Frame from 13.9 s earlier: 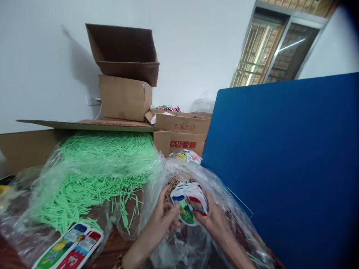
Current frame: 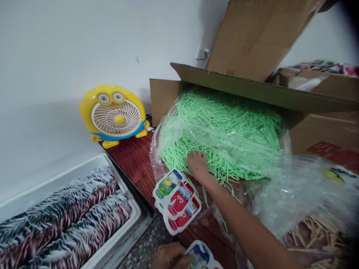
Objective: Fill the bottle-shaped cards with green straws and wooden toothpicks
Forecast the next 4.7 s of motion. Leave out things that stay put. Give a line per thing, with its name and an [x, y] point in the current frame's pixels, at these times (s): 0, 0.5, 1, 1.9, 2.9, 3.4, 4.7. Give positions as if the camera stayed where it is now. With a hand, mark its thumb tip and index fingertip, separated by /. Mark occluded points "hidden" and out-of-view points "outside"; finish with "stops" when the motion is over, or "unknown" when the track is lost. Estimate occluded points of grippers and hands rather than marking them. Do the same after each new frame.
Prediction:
small bunch of green straws: hidden hidden [237, 189] [249, 199] [245, 208] [243, 212] [248, 248]
right hand: [192, 159]/[190, 159] [204, 163]/[204, 168] [233, 188]/[230, 188] [246, 194]/[240, 192] unknown

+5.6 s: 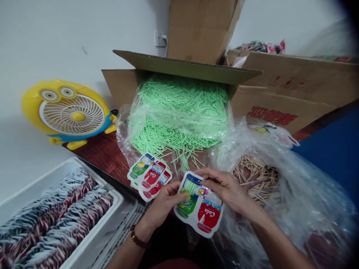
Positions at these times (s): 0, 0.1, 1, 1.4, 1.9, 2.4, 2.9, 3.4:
small bunch of green straws: [189, 191] [187, 190] [188, 190] [190, 191] [193, 195] [192, 199] [187, 200] [188, 196]
left hand: [190, 194]/[191, 189] [189, 196]/[189, 189] [193, 197]/[191, 187] [193, 197]/[192, 192] [192, 196]/[193, 197] [190, 199]/[190, 204] [188, 202]/[189, 201] [189, 199]/[188, 198]
right hand: [201, 183]/[193, 175] [199, 182]/[192, 172] [197, 182]/[196, 184] [199, 184]/[199, 188] [196, 176]/[196, 183] [193, 184]/[192, 188] [200, 161]/[199, 162] [193, 188]/[193, 189]

